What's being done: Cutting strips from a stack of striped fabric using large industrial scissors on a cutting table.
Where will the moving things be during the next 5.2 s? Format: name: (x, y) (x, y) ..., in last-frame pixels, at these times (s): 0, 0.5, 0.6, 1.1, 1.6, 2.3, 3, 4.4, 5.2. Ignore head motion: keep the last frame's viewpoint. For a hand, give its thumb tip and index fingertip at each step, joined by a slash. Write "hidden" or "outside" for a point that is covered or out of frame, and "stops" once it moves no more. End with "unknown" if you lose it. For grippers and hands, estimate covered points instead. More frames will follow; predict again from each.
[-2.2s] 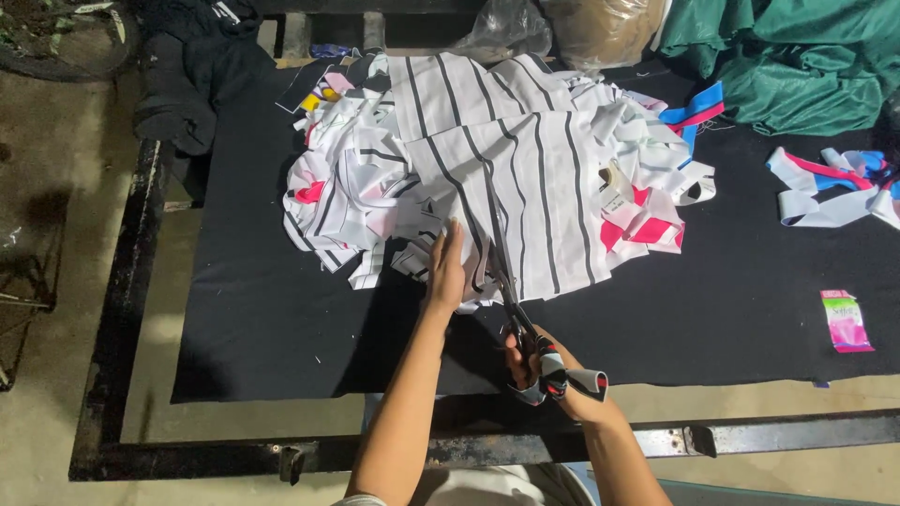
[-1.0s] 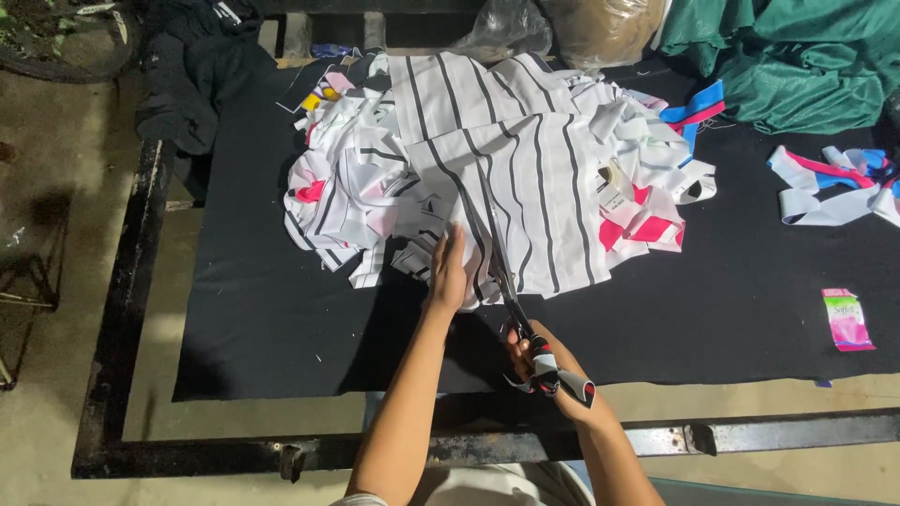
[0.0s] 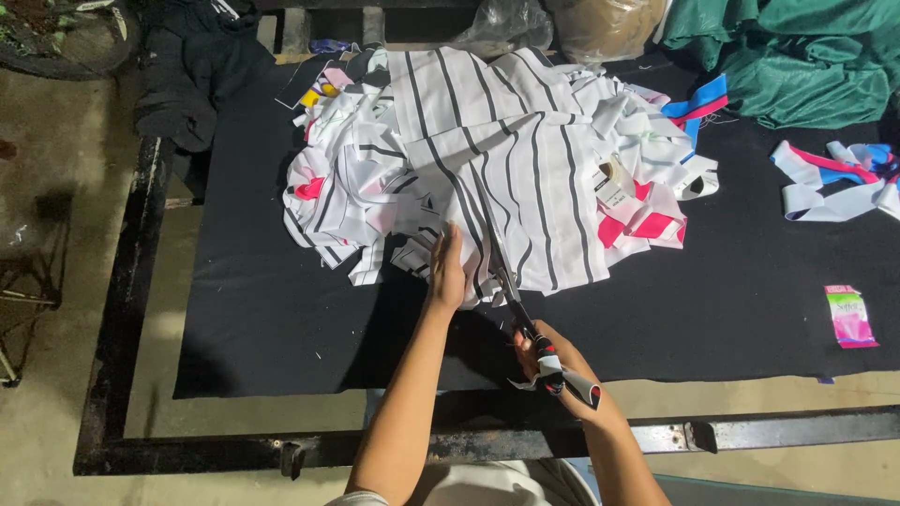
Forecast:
large scissors with wrapped handles: (515, 298) (513, 299) (512, 300) (510, 305) (547, 348) (688, 277) (699, 285) stops
white fabric with black stripes: (499, 171) (499, 173) (498, 173) (499, 173) (496, 172) (497, 170) (497, 166) (548, 28) (508, 174)
left hand: (453, 231)/(452, 216) (453, 229)/(459, 207) (452, 231)/(457, 214) (452, 231)/(458, 211) (436, 225)/(437, 209) (463, 216)/(455, 197) (500, 234)/(468, 208) (515, 112)/(520, 90) (487, 217)/(476, 221)
right hand: (523, 342)/(516, 353) (522, 342)/(522, 357) (522, 342)/(524, 359) (524, 345)/(524, 359) (571, 399)/(554, 391) (666, 306)/(695, 310) (558, 264)/(583, 233) (735, 55)/(728, 46) (616, 232)/(616, 238)

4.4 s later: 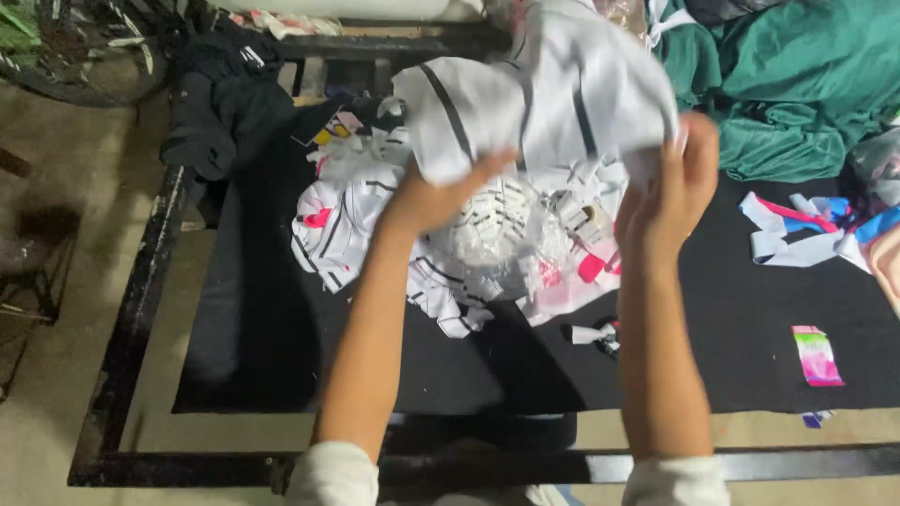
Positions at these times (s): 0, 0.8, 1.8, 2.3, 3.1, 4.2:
white fabric with black stripes: (532, 105) (499, 219) (505, 217) (500, 220) (503, 220) (494, 218)
left hand: (501, 171)/(507, 152) (479, 256)/(470, 259) (477, 262)/(457, 300) (489, 276)/(483, 266) (501, 293)/(494, 284) (493, 300)/(486, 277)
right hand: (683, 134)/(678, 127) (595, 276)/(596, 282) (603, 293)/(608, 289) (576, 277)/(599, 272) (504, 303)/(506, 296) (512, 309)/(524, 282)

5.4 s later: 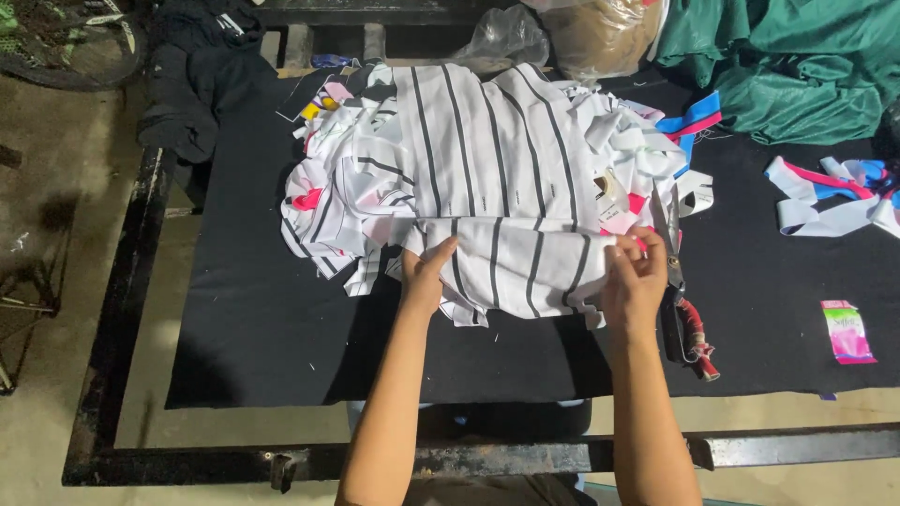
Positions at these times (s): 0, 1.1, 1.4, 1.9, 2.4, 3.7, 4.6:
left hand: (466, 237)/(440, 221) (472, 238)/(467, 246) (466, 232)/(461, 248) (458, 232)/(461, 242) (456, 238)/(456, 233) (490, 241)/(461, 217) (454, 235)/(457, 230)
right hand: (614, 246)/(637, 230) (552, 267)/(566, 241) (567, 262)/(570, 254) (580, 256)/(582, 254) (585, 258)/(593, 254) (579, 265)/(581, 255) (578, 280)/(562, 260)

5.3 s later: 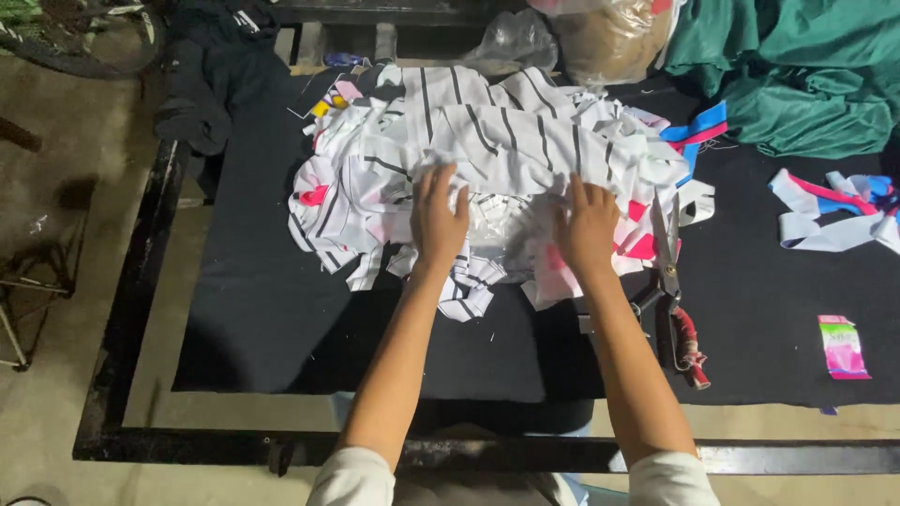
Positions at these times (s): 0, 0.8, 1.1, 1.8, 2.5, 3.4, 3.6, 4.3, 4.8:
white fabric with black stripes: (506, 141) (494, 188) (498, 188) (498, 187) (494, 185) (495, 183) (493, 186) stops
left hand: (467, 190)/(457, 167) (462, 259)/(445, 259) (460, 249)/(450, 238) (472, 247)/(453, 230) (477, 250)/(456, 217) (475, 244)/(461, 256) (499, 266)/(484, 290) (471, 247)/(479, 247) (464, 242)/(474, 238)
right hand: (558, 214)/(570, 177) (557, 261)/(563, 262) (564, 262)/(577, 256) (541, 261)/(543, 257) (548, 256)/(552, 253) (540, 277)/(535, 250) (543, 279)/(540, 253) (547, 286)/(545, 262) (525, 282)/(522, 260)

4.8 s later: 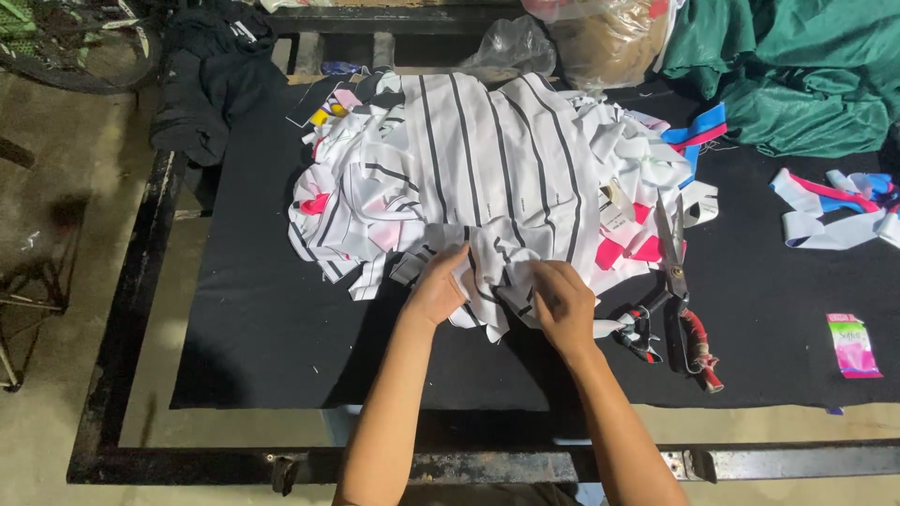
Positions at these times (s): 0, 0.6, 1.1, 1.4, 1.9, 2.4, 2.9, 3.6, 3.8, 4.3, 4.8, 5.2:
large scissors with wrapped handles: (676, 294) (676, 294) (676, 294) (676, 294) (674, 299) (650, 310) (667, 322) (522, 391) (511, 390) (496, 364) (490, 345) (490, 339)
left hand: (468, 246)/(478, 243) (463, 244)/(465, 238) (469, 242)/(462, 240) (468, 240)/(463, 246) (453, 242)/(453, 243) (455, 243)/(450, 243) (443, 238)/(430, 241) (448, 238)/(458, 232) (454, 244)/(442, 245) (470, 259)/(479, 249) (467, 255)/(470, 243) (458, 249)/(479, 235)
right hand: (532, 285)/(529, 263) (548, 273)/(547, 254) (545, 266)/(541, 254) (629, 288)/(653, 276) (643, 333)/(677, 327) (648, 328)/(643, 316) (700, 347)/(638, 331) (531, 416)/(506, 411) (555, 467)/(500, 397) (508, 399)/(487, 366) (500, 385)/(478, 357) (512, 385)/(482, 354)

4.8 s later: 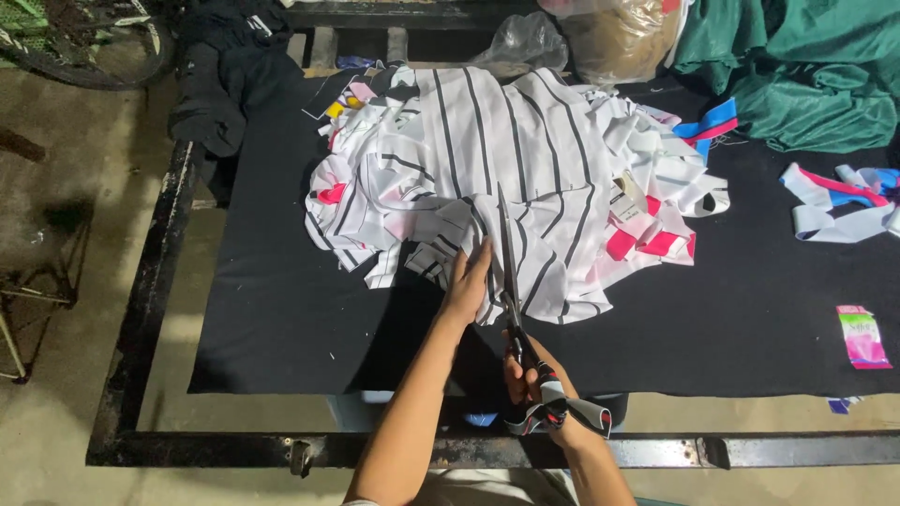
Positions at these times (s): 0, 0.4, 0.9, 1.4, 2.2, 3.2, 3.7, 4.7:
large scissors with wrapped handles: (516, 323) (516, 318) (515, 319) (514, 320) (508, 319) (513, 319) (533, 341) (675, 311)
left hand: (487, 242)/(486, 232) (477, 236)/(496, 224) (471, 234)/(472, 225) (470, 235)/(466, 234) (470, 236)/(471, 230) (468, 239)/(467, 232) (463, 239)/(461, 231) (466, 240)/(457, 235)
right hand: (522, 367)/(497, 342) (534, 367)/(501, 339) (522, 374)/(503, 336) (515, 374)/(503, 336) (527, 374)/(502, 339) (539, 382)/(506, 343) (595, 428)/(538, 352) (641, 339)/(671, 347)

